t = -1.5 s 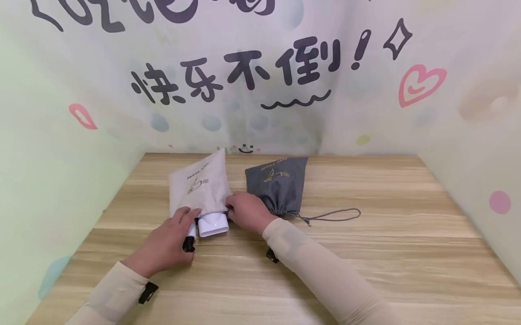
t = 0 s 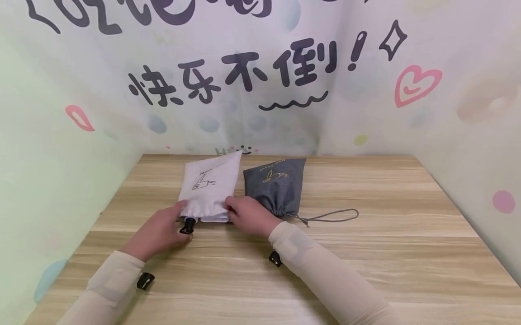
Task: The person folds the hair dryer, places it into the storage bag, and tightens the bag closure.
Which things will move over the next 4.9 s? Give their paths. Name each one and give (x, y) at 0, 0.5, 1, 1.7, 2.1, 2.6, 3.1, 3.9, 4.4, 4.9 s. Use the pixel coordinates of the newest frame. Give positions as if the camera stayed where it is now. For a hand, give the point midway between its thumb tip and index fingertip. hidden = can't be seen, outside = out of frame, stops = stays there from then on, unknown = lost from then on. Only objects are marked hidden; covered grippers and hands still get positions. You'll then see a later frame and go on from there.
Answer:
left hand: (188, 218) (188, 213) (180, 209) (177, 228) (171, 229) (150, 225) (168, 229) (142, 226) (139, 221) (135, 219)
right hand: (226, 212) (228, 208) (233, 205) (243, 214) (244, 215) (254, 209) (253, 209) (265, 205) (273, 204) (286, 202)

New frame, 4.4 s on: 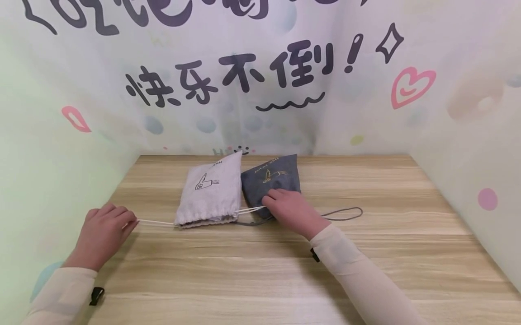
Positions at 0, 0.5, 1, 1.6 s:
left hand: (136, 222) (132, 220) (129, 219) (123, 219)
right hand: (270, 205) (282, 202) (292, 202) (306, 199)

